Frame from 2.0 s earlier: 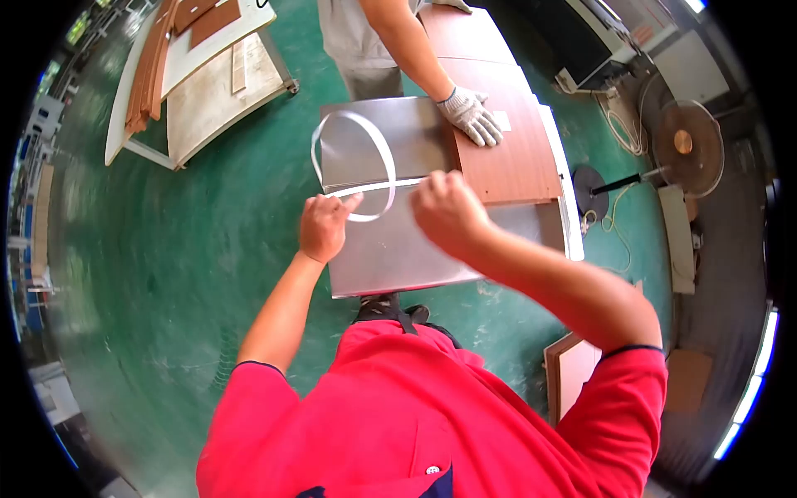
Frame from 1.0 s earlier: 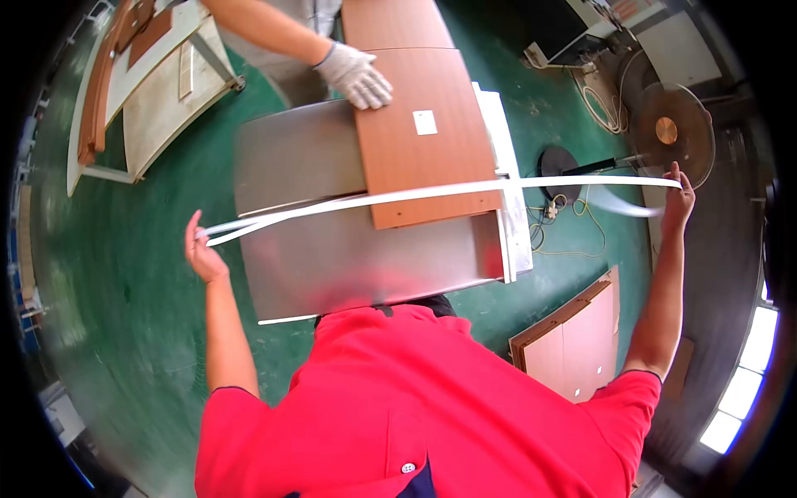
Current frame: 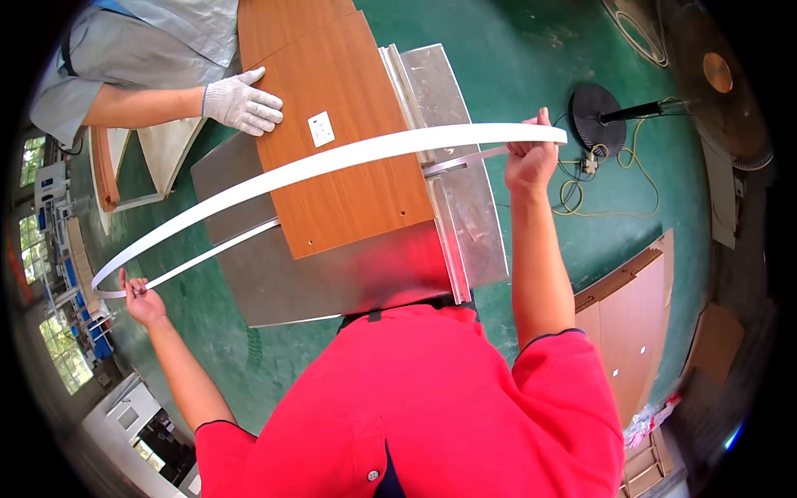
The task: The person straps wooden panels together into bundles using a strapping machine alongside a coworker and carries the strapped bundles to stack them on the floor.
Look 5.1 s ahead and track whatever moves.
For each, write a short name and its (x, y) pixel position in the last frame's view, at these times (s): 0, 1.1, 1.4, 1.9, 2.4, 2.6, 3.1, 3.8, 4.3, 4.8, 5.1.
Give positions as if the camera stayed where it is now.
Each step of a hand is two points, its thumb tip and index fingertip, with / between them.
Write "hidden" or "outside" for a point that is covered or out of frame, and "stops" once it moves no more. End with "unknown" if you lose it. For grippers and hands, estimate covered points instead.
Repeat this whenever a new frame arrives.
brown wooden panel bundle: (326, 106) (326, 106) (326, 106) (326, 106) (326, 106) (326, 106) (326, 106) (318, 102) (341, 176) (365, 215) (366, 217)
white plastic strap: (330, 159) (357, 247) (378, 284) (350, 193) (351, 192) (351, 192) (351, 192) (349, 195) (380, 291) (401, 317) (400, 318)
left hand: (126, 283)/(123, 268) (237, 300)/(227, 290) (290, 314)/(280, 302) (293, 311)/(289, 302) (299, 293)/(299, 285) (302, 289)/(302, 283) (287, 266)/(298, 259) (285, 249)/(300, 244) (322, 327)/(328, 313) (351, 357)/(357, 345) (351, 358)/(357, 346)
right hand: (547, 111)/(534, 132) (459, 162)/(462, 159) (456, 162)/(458, 160) (453, 174)/(454, 167) (466, 216)/(464, 216) (459, 232)/(456, 231) (435, 225)/(443, 211) (419, 220)/(426, 226) (441, 316)/(451, 317) (457, 342)/(463, 338) (456, 346)/(463, 343)

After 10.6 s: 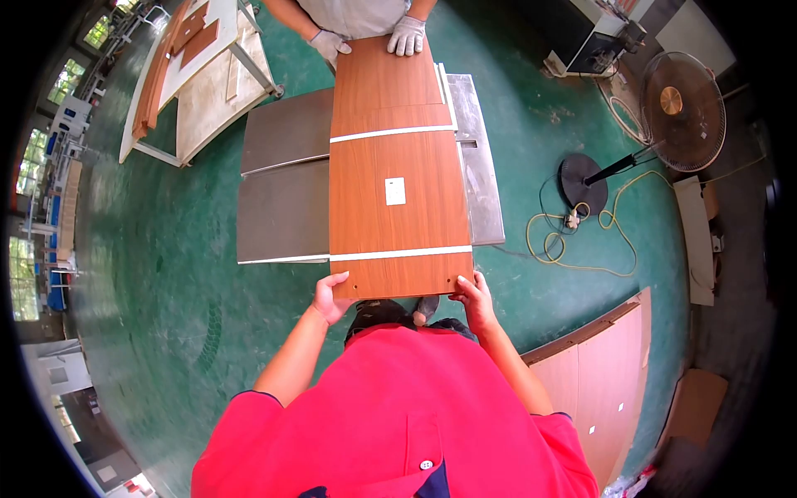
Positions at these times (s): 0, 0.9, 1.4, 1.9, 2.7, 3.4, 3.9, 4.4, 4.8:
brown wooden panel bundle: (395, 162) (379, 166) (383, 216) (397, 223) (401, 220) (412, 212) (393, 209) stops
white plastic strap: (401, 253) (381, 262) (394, 329) (398, 335) (395, 338) (396, 343) stops
white plastic strap: hidden (273, 170) (273, 170) (273, 170) (273, 170) (273, 170) (265, 149) (344, 191) (348, 161)
left hand: (344, 274)/(360, 267) (322, 285)/(337, 275) (341, 347)/(356, 337) (346, 356)/(363, 345) (348, 357)/(360, 350) (234, 173)/(236, 178) (237, 154)/(247, 139) (269, 181)/(278, 170) (251, 166)/(260, 148)
right hand: (462, 278)/(463, 270) (436, 295)/(441, 287) (448, 355)/(453, 342) (452, 362)/(455, 350) (453, 364)/(453, 348) (452, 358)/(448, 347) (477, 277)/(479, 269) (370, 178)/(368, 168) (393, 159)/(400, 162)

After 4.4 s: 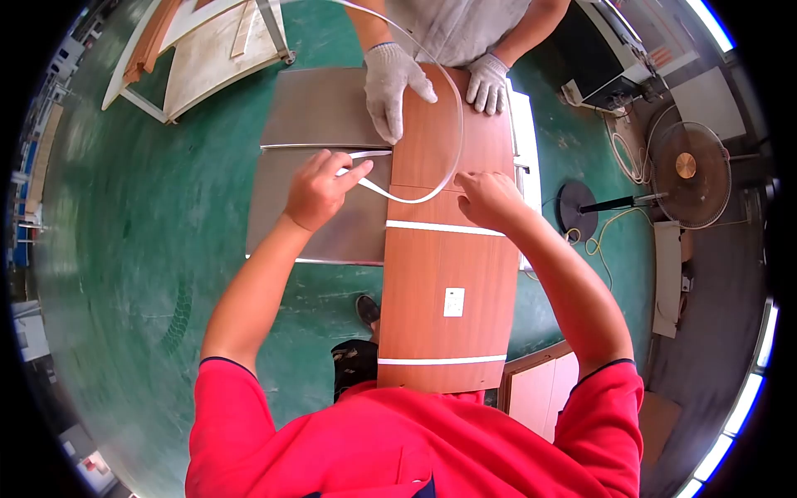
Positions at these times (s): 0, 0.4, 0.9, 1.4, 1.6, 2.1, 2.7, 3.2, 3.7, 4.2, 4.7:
white plastic strap: (417, 200) (432, 168) (475, 166) (486, 169) (486, 158) (491, 150) (491, 166) (459, 194) (486, 164) (473, 156) (425, 211)
left hand: (350, 176)/(369, 165) (334, 151)/(360, 130) (246, 157)/(243, 138) (232, 149)/(230, 138) (227, 151)/(225, 139) (225, 160)/(226, 148) (224, 160)/(225, 148) (223, 159)/(221, 147) (229, 159)/(227, 146) (227, 162)/(228, 158) (369, 202)/(358, 198)
right hand: (471, 199)/(465, 185) (489, 182)/(490, 185) (642, 204)/(639, 202) (644, 194)/(639, 195) (617, 171)/(612, 176) (627, 161)/(622, 165) (611, 175)/(607, 179) (568, 169)/(570, 171) (581, 167)/(583, 167) (558, 167)/(557, 166) (550, 168)/(551, 166)

